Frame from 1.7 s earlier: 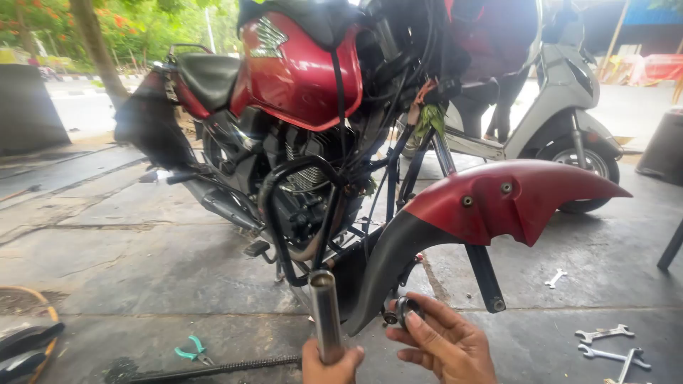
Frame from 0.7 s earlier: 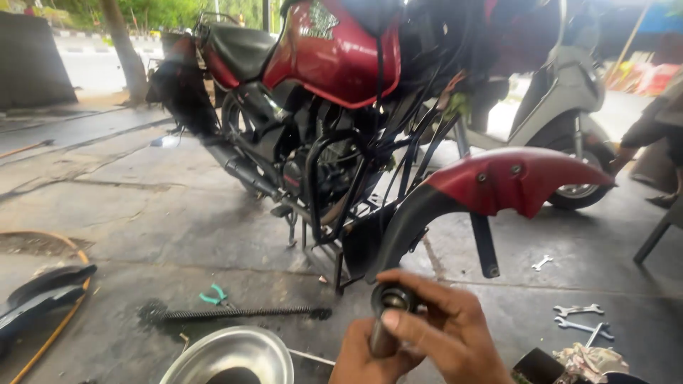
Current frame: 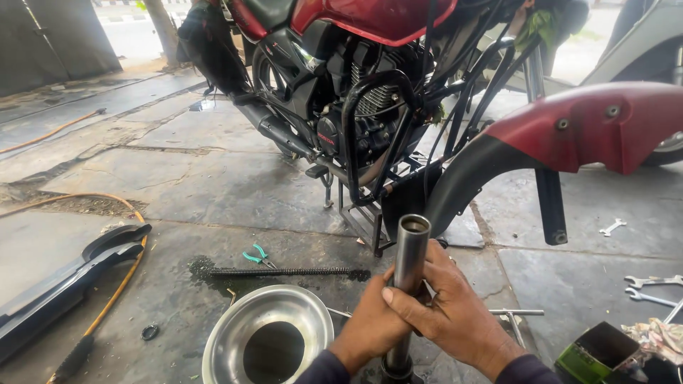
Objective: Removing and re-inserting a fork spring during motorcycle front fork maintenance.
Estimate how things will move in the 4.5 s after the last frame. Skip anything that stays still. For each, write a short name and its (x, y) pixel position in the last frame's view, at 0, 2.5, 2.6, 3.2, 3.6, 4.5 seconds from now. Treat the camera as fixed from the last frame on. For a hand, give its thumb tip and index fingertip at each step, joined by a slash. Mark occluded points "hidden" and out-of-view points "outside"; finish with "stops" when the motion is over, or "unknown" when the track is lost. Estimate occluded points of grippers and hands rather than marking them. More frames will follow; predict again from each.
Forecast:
chrome fork tube: (404, 293) (418, 312) (417, 312) (407, 308) (404, 319) (404, 301)
large steel open-end wrench: hidden (458, 374) (475, 354) (561, 255) (448, 368) (416, 364)
left hand: (430, 309)/(425, 280) (410, 371)/(404, 346) (411, 372)/(404, 342) (406, 376)/(401, 358) (411, 379)/(402, 358) (416, 376)/(412, 358)
right hand: (391, 292)/(395, 275) outside (464, 370)/(471, 365) (537, 259)/(539, 277) (443, 363)/(439, 364) (424, 372)/(419, 336)

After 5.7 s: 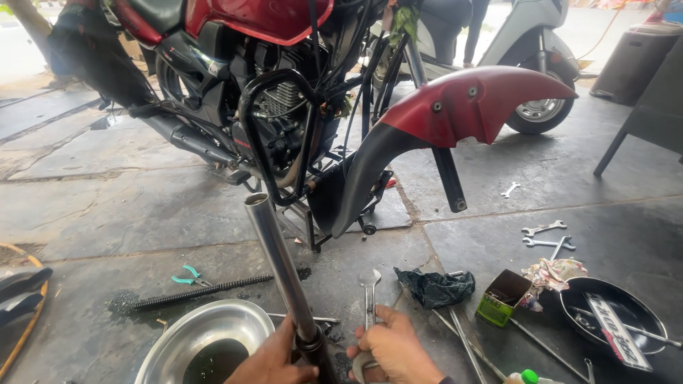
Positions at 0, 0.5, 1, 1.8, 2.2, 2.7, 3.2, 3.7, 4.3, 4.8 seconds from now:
chrome fork tube: (292, 293) (289, 299) (301, 293) (308, 298) (306, 298) (308, 302) (305, 301) (302, 307) (305, 306) (308, 306)
large steel open-end wrench: (369, 325) (354, 335) (347, 334) (347, 320) (336, 331) (344, 325) (343, 307) (336, 335) (337, 340) (352, 320)
left hand: (313, 364)/(305, 312) (326, 365)/(316, 315) (335, 344)/(317, 334) (335, 344)/(321, 342) (332, 346)/(318, 343) (334, 348)/(321, 343) (332, 350)/(321, 344) (332, 355)/(324, 348) (334, 354)/(320, 349) (331, 366)/(318, 342)
right hand: (365, 337)/(380, 310) (364, 353)/(357, 320) (355, 359)/(352, 319) (354, 340)/(354, 308) (356, 346)/(354, 311) (357, 355)/(353, 325) (355, 336)/(356, 307) (352, 360)/(348, 323) (352, 369)/(346, 328) (357, 340)/(358, 314)

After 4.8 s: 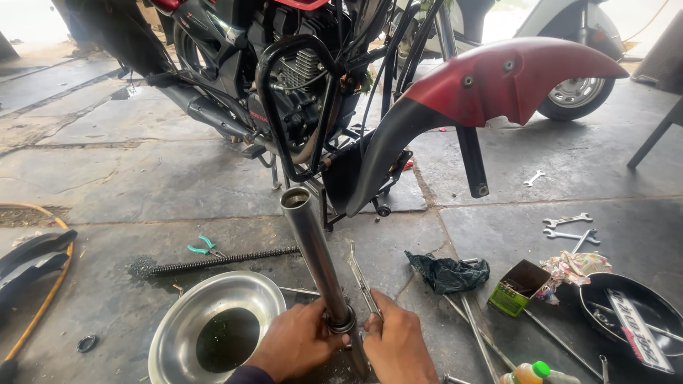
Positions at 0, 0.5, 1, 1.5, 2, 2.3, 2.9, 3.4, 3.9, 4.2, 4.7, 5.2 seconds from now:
chrome fork tube: (326, 282) (335, 281) (348, 288) (341, 290) (333, 289) (333, 284) (333, 277) (324, 282) (327, 281) (325, 285) (325, 280) (326, 274)
black fork oil seal ring: (340, 321) (347, 318) (354, 323) hidden hidden hidden hidden hidden hidden hidden (335, 308) (339, 306)
large steel open-end wrench: (369, 299) (369, 303) (369, 313) (375, 281) (357, 314) (358, 309) (361, 308) (360, 304) (362, 286) (358, 291) (353, 302) (359, 291)
left hand: (347, 342)/(333, 318) (368, 329)/(350, 298) (361, 333)/(354, 306) (355, 321)/(342, 318) (349, 322)/(338, 316) (351, 318)/(338, 316) (345, 314)/(336, 311) (347, 319)/(330, 312) (348, 319)/(334, 310) (344, 323)/(332, 315) (338, 321)/(329, 303) (333, 319)/(327, 284)
right hand: (374, 319)/(375, 293) (372, 322)/(374, 295) (372, 324)/(365, 292) (379, 304)/(380, 276) (366, 327)/(359, 302) (366, 329)/(364, 304) (367, 321)/(367, 300) (368, 325)/(369, 304) (367, 316)/(369, 292) (363, 319)/(362, 297) (361, 326)/(359, 307) (366, 313)/(366, 294)

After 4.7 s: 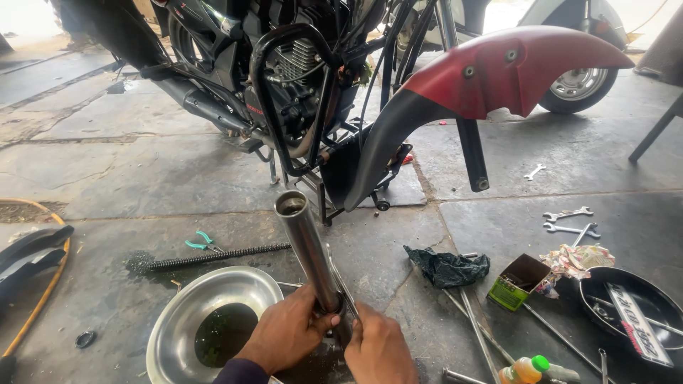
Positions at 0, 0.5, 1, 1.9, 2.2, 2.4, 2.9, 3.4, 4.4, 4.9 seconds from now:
chrome fork tube: (320, 277) (321, 271) (330, 268) (339, 265) (342, 263) (349, 262) (345, 262) (337, 264) stops
black fork oil seal ring: (331, 305) (335, 303) (342, 306) (347, 306) (348, 305) (352, 306) (348, 307) (346, 306) (342, 304) (340, 303)
large steel open-end wrench: (349, 299) (355, 288) (359, 300) (364, 300) (369, 299) (368, 297) (369, 292) (362, 299) (372, 292) (364, 285)
left hand: (333, 319)/(324, 300) (329, 317)/(322, 281) (329, 315)/(331, 292) (359, 318)/(350, 290) (352, 319)/(349, 289) (354, 319)/(352, 290) (346, 316)/(345, 279) (356, 318)/(344, 295) (340, 312)/(338, 289) (350, 315)/(336, 289)
right hand: (357, 323)/(355, 304) (362, 310)/(362, 291) (364, 317)/(364, 299) (367, 313)/(360, 295) (376, 316)/(367, 300) (374, 305)/(373, 283) (373, 310)/(365, 291) (369, 313)/(363, 298) (377, 308)/(373, 298) (371, 306)/(371, 285)

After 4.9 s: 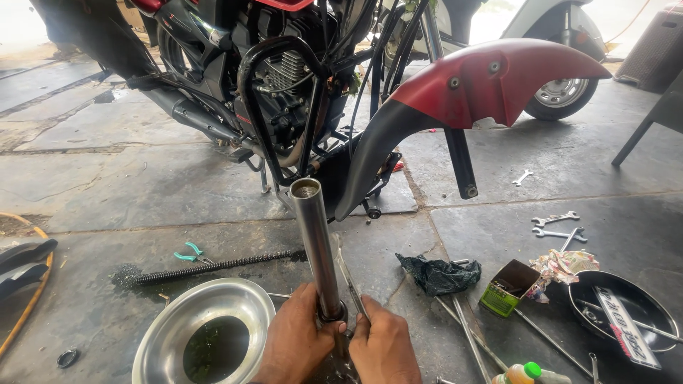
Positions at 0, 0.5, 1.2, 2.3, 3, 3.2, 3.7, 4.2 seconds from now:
chrome fork tube: (324, 274) (320, 277) (320, 276) (276, 278) (285, 298) stops
black fork oil seal ring: (332, 314) (329, 318) (329, 316) hidden (314, 337) (313, 337) (314, 339) (316, 344)
large steel open-end wrench: (355, 294) (349, 307) (350, 305) (356, 299) (336, 313) (329, 315) (336, 310) (332, 317)
left hand: (342, 326)/(327, 299) (336, 329)/(327, 299) (336, 329)/(323, 299) (307, 239)/(300, 273) (287, 256)/(280, 268) (284, 252)/(279, 268) (286, 259)/(281, 271) (246, 281)/(288, 284)
right hand: (363, 316)/(363, 294) (359, 328)/(357, 310) (357, 326)/(349, 305) (362, 316)/(359, 317) (345, 334)/(337, 311) (345, 336)/(340, 315) (350, 336)/(343, 316) (347, 342)/(340, 318)

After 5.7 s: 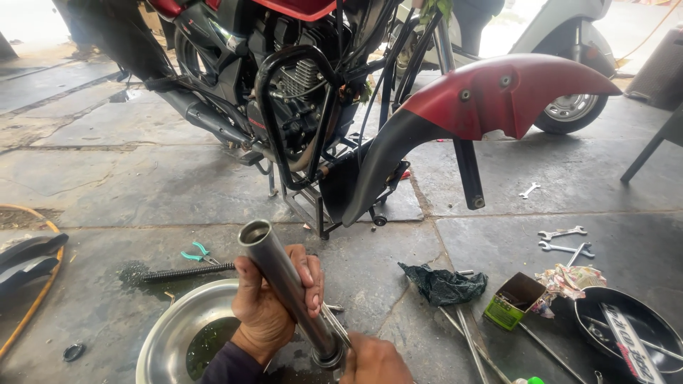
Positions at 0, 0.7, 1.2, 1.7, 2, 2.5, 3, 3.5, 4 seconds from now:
chrome fork tube: (299, 304) (298, 304) (296, 302) (300, 297) (310, 297) (325, 285) (333, 285) stops
black fork oil seal ring: (329, 356) (324, 355) (319, 353) (315, 339) (315, 335) (331, 330) (336, 330) stops
large steel open-end wrench: (338, 327) (336, 331) (340, 330) (347, 325) (353, 330) (359, 314) (361, 326) (366, 314) (362, 325)
left hand: (227, 261)/(303, 282) (226, 257)/(303, 283) (227, 255)/(299, 278) (303, 239)/(304, 247) (325, 261)/(320, 253) (331, 340)/(325, 319) (337, 344)/(336, 324) (342, 340)/(336, 328) (346, 339)/(335, 320)
right hand: (357, 345)/(344, 330) (350, 351)/(343, 329) (353, 345)/(349, 323) (356, 343)/(354, 327) (350, 341)/(354, 327) (363, 338)/(359, 335) (361, 338)/(359, 333) (370, 331)/(377, 315) (365, 340)/(364, 332)

